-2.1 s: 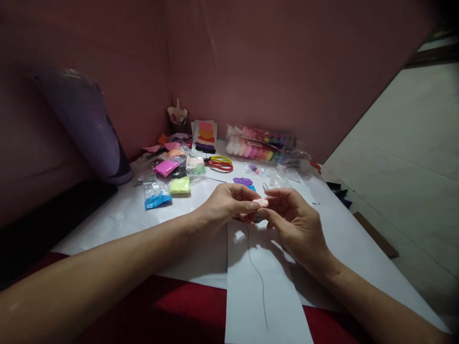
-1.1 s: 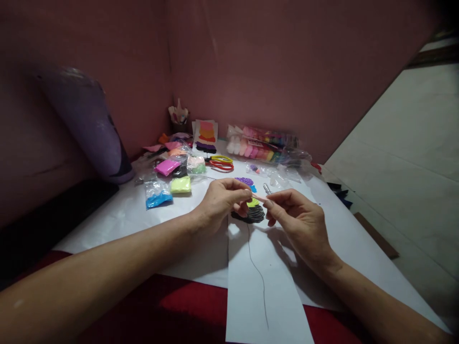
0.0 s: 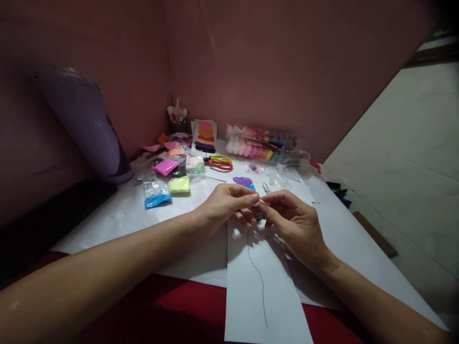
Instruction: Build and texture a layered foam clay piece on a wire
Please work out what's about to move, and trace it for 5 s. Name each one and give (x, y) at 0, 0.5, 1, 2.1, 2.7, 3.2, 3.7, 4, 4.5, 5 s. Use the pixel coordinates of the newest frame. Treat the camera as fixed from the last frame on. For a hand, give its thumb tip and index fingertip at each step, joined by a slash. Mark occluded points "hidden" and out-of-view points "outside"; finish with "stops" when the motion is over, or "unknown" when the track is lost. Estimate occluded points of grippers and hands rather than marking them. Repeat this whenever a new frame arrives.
left hand: (265, 197)/(263, 200) (267, 203)/(258, 201) (264, 196)/(261, 197) (262, 196)/(258, 207) (265, 201)/(258, 204) (267, 200)/(256, 202) (265, 203)/(257, 204) (265, 202)/(258, 204) (266, 203)/(260, 208) (255, 194)/(252, 194)
right hand: (259, 206)/(262, 206) (256, 210)/(258, 202) (261, 205)/(262, 205) (261, 206)/(262, 202) (261, 205)/(258, 198) (259, 207)/(256, 196) (256, 211)/(253, 201) (260, 207)/(254, 202) (259, 207)/(259, 207) (262, 202)/(260, 198)

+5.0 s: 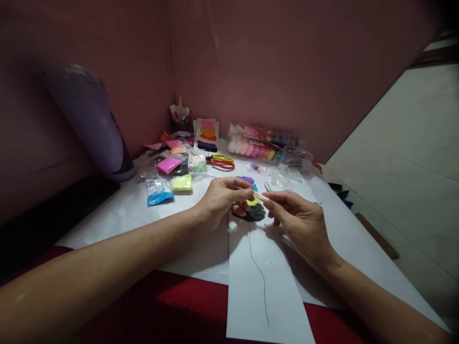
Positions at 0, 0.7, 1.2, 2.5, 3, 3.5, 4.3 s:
small pale pink clay piece: (259, 197) (257, 201) (266, 204) (263, 199) stops
left hand: (257, 192)/(254, 192) (273, 206)/(259, 206) (269, 204)/(264, 204) (270, 197)/(264, 199) (264, 192)/(257, 193) (274, 202)/(274, 201) (269, 199)/(266, 196)
right hand: (265, 200)/(262, 197) (258, 212)/(262, 203) (259, 210)/(264, 202) (264, 204)/(262, 200) (260, 209)/(264, 187) (266, 202)/(264, 205) (262, 206)/(258, 197)

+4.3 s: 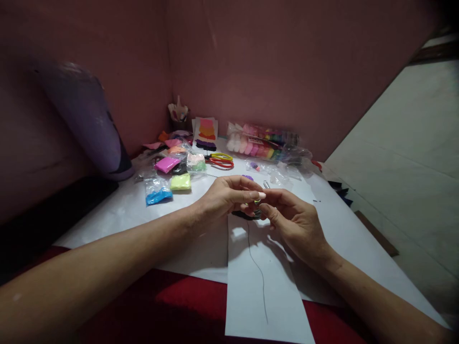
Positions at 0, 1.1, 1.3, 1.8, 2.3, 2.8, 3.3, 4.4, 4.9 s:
right hand: (261, 205)/(257, 196) (260, 205)/(258, 196) (260, 206)/(258, 196) (261, 206)/(259, 197) (261, 205)/(257, 201) (259, 207)/(257, 204) (261, 206)/(262, 206) (259, 208)/(258, 197) (261, 207)/(264, 190)

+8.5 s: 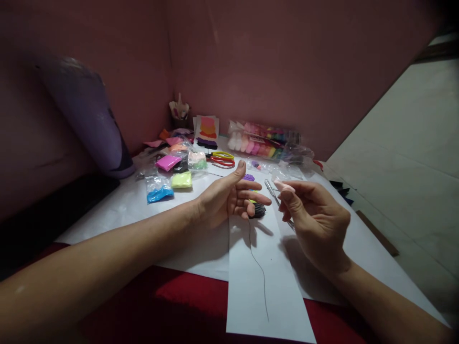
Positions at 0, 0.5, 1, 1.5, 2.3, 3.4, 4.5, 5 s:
small pale pink clay piece: (284, 187) (285, 189) (274, 193) (256, 201) (277, 189) (262, 196) stops
left hand: (246, 158)/(265, 189) (238, 157)/(262, 183) (239, 157)/(262, 183) (239, 156)/(266, 185) (239, 155)/(263, 182) (263, 187)/(256, 195) (264, 197)/(261, 195) (263, 195)/(259, 191)
right hand: (281, 192)/(280, 184) (280, 193)/(280, 187) (273, 197)/(273, 191) (265, 203)/(260, 198) (276, 194)/(277, 191) (267, 200)/(266, 200) (266, 201)/(265, 200) (268, 199)/(270, 192)

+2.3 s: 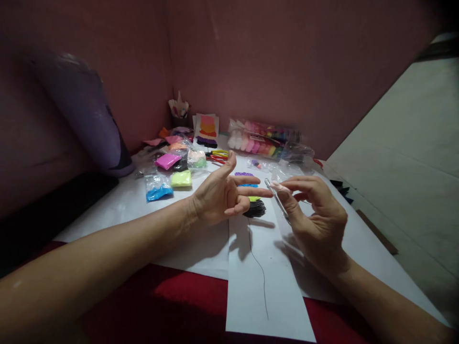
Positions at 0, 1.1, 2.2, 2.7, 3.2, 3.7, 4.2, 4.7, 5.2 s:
small pale pink clay piece: (278, 187) (262, 194) (261, 194) (261, 194) (265, 195) (262, 198) (260, 197) stops
left hand: (239, 153)/(263, 180) (263, 185)/(256, 194) (264, 195)/(261, 193) (263, 193)/(259, 190) (269, 196)/(262, 196) (271, 196)/(262, 198) (259, 192)/(256, 191) stops
right hand: (276, 192)/(277, 190) (268, 199)/(266, 199) (266, 199)/(265, 198) (268, 198)/(270, 191) (267, 199)/(266, 197) (265, 200)/(263, 200) (263, 200)/(262, 199) (262, 202)/(261, 201) (262, 203)/(260, 203)

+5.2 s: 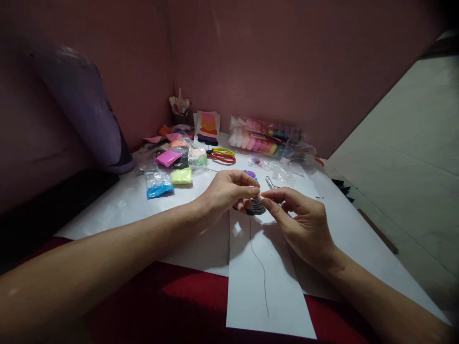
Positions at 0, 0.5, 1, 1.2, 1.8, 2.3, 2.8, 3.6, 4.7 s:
left hand: (262, 192)/(259, 190) (262, 193)/(260, 192) (264, 188)/(262, 189) (266, 185)/(261, 193) (273, 198)/(265, 201) (254, 184)/(254, 184) (274, 194)/(263, 190) (272, 203)/(266, 195) (271, 196)/(263, 195)
right hand: (263, 200)/(261, 200) (264, 201)/(260, 201) (263, 199)/(262, 199) (266, 198)/(265, 198) (268, 196)/(268, 192) (270, 193)/(271, 191) (266, 197)/(266, 194) (268, 196)/(270, 194) (263, 200)/(264, 198)

